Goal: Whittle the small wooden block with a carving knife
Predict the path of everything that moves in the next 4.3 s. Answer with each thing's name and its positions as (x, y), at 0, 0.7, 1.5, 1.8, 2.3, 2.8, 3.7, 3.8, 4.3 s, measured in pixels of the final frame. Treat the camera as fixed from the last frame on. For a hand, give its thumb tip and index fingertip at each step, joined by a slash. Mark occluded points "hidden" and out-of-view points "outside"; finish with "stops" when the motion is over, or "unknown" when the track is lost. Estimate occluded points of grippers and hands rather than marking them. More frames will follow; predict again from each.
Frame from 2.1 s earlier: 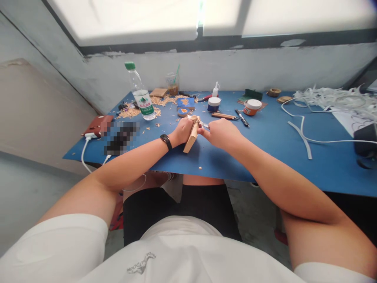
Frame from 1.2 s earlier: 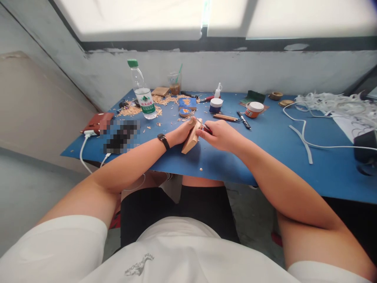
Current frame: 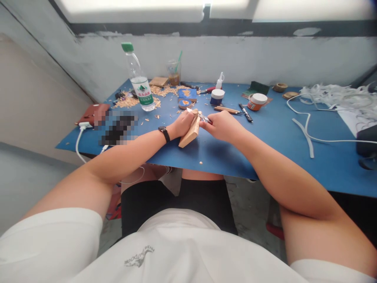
small wooden block: (191, 132) (191, 132) (192, 133) (191, 132) (191, 131) (187, 129) (192, 120) (192, 121) (193, 117)
left hand: (200, 109)/(193, 121) (204, 100)/(197, 121) (203, 111)/(194, 122) (200, 110)/(192, 122) (199, 104)/(194, 121) (201, 118)/(190, 118) (196, 111)/(198, 110) (196, 110)/(197, 110) (196, 105)/(196, 109)
right hand: (196, 121)/(208, 130) (198, 122)/(207, 126) (200, 122)/(205, 124) (199, 121)/(207, 123) (195, 121)/(209, 123) (193, 128)/(207, 126) (191, 126)/(199, 127) (191, 127)/(199, 127) (192, 120)/(200, 123)

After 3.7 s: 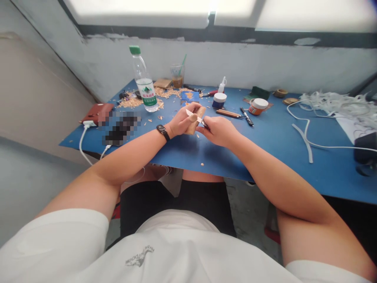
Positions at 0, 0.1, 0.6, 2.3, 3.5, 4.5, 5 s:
small wooden block: (195, 122) (195, 123) (196, 118) (188, 119) stops
carving knife: (201, 121) (200, 121) (201, 118) (196, 113) (198, 112) (196, 113) (194, 110)
left hand: (199, 113)/(200, 112) (200, 113)/(200, 112) (200, 108)/(198, 111) (203, 95)/(197, 108) (195, 93)/(194, 106) (196, 102)/(194, 108) (197, 98)/(191, 107)
right hand: (194, 128)/(201, 129) (193, 128)/(201, 129) (194, 122)/(202, 125) (189, 115)/(196, 123) (185, 114)/(196, 120) (183, 114)/(194, 121) (183, 113)/(197, 120)

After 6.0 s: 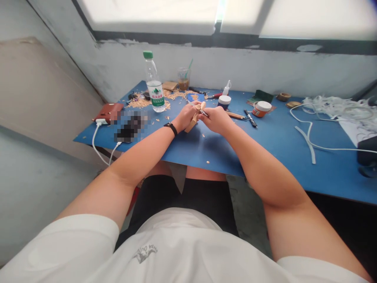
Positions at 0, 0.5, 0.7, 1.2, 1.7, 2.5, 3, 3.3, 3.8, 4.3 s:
left hand: (204, 106)/(201, 110) (202, 100)/(196, 111) (202, 99)/(195, 111) (204, 100)/(204, 110) (210, 101)/(202, 110) (210, 99)/(200, 110) (209, 97)/(202, 111) stops
right hand: (197, 116)/(201, 121) (196, 114)/(204, 119) (196, 113)/(206, 118) (197, 120)/(202, 118) (202, 116)/(209, 121) (204, 115)/(210, 117) (201, 116)/(207, 117) stops

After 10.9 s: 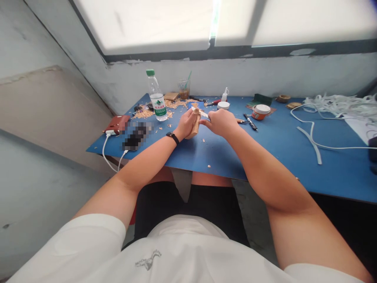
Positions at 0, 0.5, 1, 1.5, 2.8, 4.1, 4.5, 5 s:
small wooden block: hidden (195, 127) (196, 126) (194, 125) (191, 132) (190, 132) (191, 130) (187, 129)
carving knife: (205, 115) (205, 117) (205, 115) (207, 110) (201, 120) (200, 119) (203, 116) (195, 114)
right hand: (198, 121)/(209, 121) (200, 124)/(207, 120) (202, 119)/(209, 118) (202, 115)/(211, 116) (203, 124)/(206, 122) (201, 124)/(206, 121) (208, 122)/(210, 122) (191, 125)/(195, 116)

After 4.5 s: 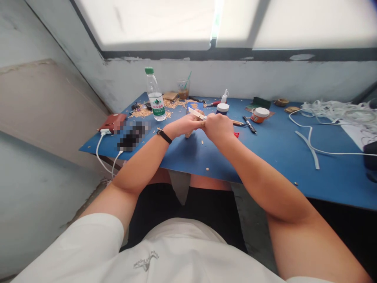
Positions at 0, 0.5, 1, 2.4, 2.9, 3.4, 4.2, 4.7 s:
carving knife: (202, 117) (194, 115) (194, 117) (191, 114) (190, 115) (191, 112) (193, 113) (195, 113)
left hand: (215, 124)/(203, 123) (202, 123)/(198, 119) (201, 127)/(196, 120) (202, 122)/(196, 119) (199, 123)/(194, 118) (201, 118)/(194, 119) (204, 120)/(196, 121) (205, 122)/(198, 118)
right hand: (207, 123)/(208, 123) (189, 126)/(193, 117) (199, 122)/(197, 119) (194, 121)/(194, 118) (195, 118)/(195, 114) (199, 115)/(197, 116) (197, 118)/(199, 117) (203, 120)/(201, 120)

